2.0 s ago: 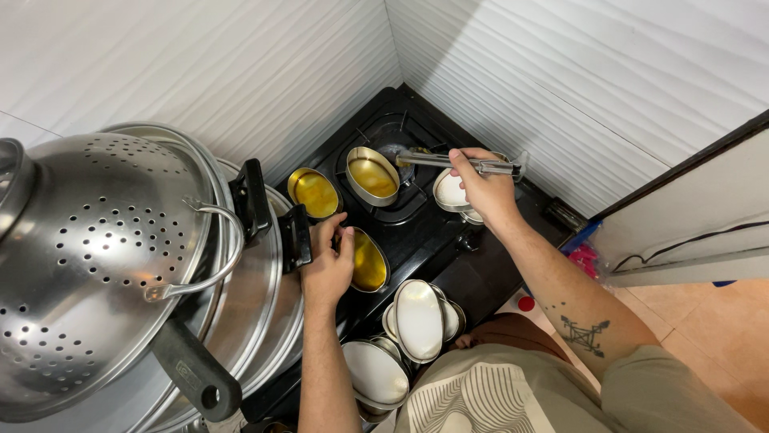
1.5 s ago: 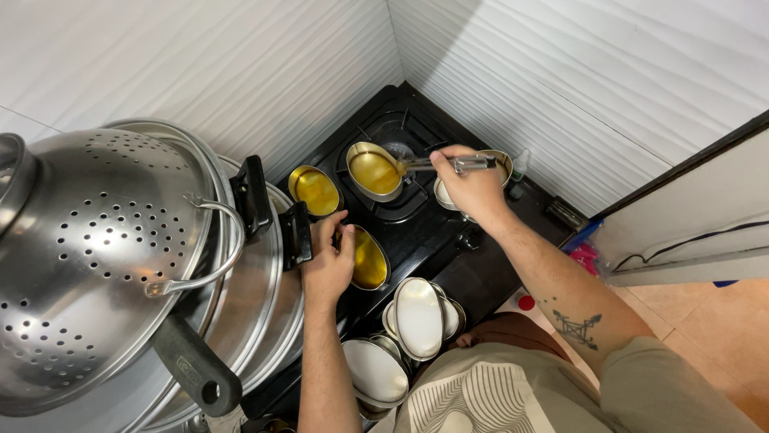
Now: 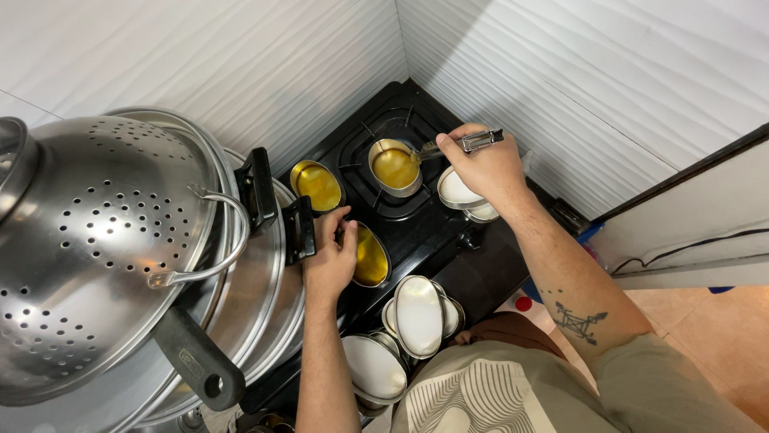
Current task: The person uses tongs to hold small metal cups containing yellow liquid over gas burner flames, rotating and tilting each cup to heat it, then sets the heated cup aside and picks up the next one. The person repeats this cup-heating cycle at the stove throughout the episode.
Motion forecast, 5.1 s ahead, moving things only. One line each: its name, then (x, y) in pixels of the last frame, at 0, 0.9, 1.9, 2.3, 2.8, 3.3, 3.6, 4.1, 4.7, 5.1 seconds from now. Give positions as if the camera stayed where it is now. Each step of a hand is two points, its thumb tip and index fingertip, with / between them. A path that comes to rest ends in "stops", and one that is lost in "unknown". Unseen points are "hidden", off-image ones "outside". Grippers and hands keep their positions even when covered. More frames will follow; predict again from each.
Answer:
metal tongs: (458, 144) (410, 140) (433, 184) (456, 149) (475, 155) (445, 156) (423, 164) (434, 172) (447, 190) (447, 189)
oval metal cup with yellow liquid: (394, 167) (396, 160) (388, 140) (382, 160) (381, 155) (405, 154) (393, 138) (384, 126) (374, 148) (380, 171)
right hand: (440, 139)/(449, 147) (397, 143)/(407, 143) (415, 177)/(418, 170) (442, 138)/(444, 144) (477, 140)/(468, 149) (426, 155)/(429, 149) (407, 168)/(413, 161) (425, 186)/(425, 178) (442, 190)/(439, 184) (437, 183)/(435, 180)

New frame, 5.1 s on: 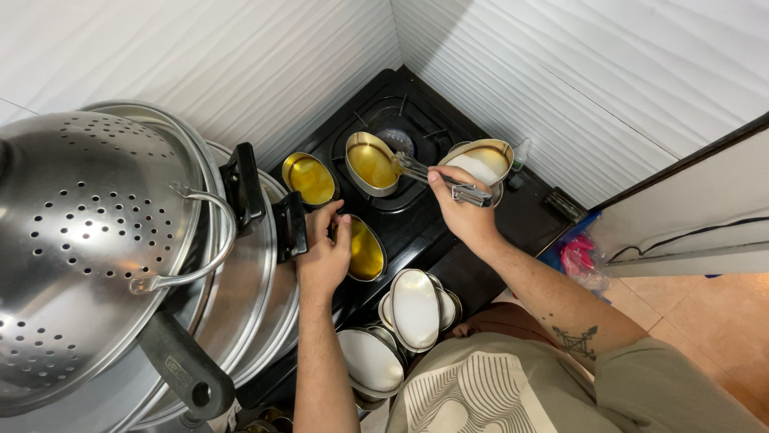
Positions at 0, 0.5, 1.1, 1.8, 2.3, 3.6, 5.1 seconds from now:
metal tongs: (442, 182) (458, 162) (452, 163) (461, 138) (415, 169) (447, 157) (468, 140)
oval metal cup with yellow liquid: (373, 164) (374, 163) (377, 160) (393, 158) (384, 141) (387, 137) (387, 135)
right hand: (432, 175)/(430, 172) (450, 151)/(448, 153) (444, 154)/(442, 159) (438, 128)/(446, 136) (402, 177)/(405, 170) (434, 156)/(436, 149) (468, 126)/(462, 132)

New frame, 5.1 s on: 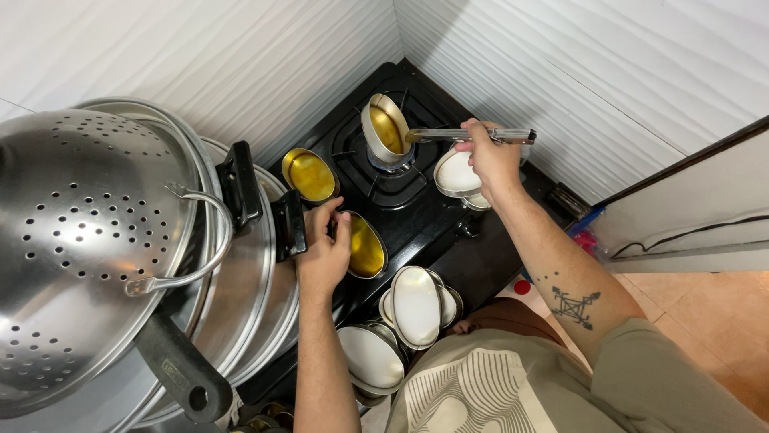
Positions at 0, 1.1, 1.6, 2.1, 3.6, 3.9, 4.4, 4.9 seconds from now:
metal tongs: (470, 136) (419, 175) (410, 183) (425, 172) (464, 167) (464, 177) (407, 191) (391, 192)
oval metal cup with yellow liquid: (387, 131) (380, 138) (375, 141) (378, 141) (387, 143) (386, 153) (374, 171) (352, 183)
left hand: (347, 215)/(339, 199) (347, 217)/(340, 200) (347, 216)/(339, 200) (346, 217)/(338, 200) (345, 220)/(332, 208) (340, 220)/(332, 229) (333, 232)/(329, 214) (328, 238)/(322, 218)
right hand: (470, 122)/(464, 128) (410, 189)/(410, 179) (403, 202)/(405, 185) (412, 179)/(412, 171) (452, 164)/(451, 158) (453, 174)/(452, 167) (393, 195)/(393, 190) (377, 201)/(380, 188)

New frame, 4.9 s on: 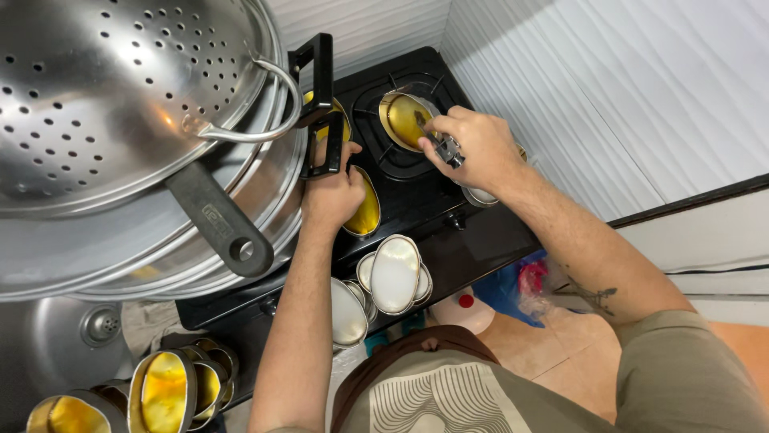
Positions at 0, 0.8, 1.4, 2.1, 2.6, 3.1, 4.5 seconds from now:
metal tongs: (441, 141) (500, 102) (497, 142) (506, 137) (451, 147) (437, 147) (477, 127)
oval metal cup with yellow liquid: (408, 120) (408, 126) (416, 87) (444, 69) (404, 112) (393, 114) (396, 130)
right hand: (425, 145)/(431, 135) (503, 86)/(493, 95) (522, 131)/(504, 131) (506, 135)/(504, 127) (440, 153)/(441, 143) (422, 151)/(426, 136) (475, 118)/(477, 119)

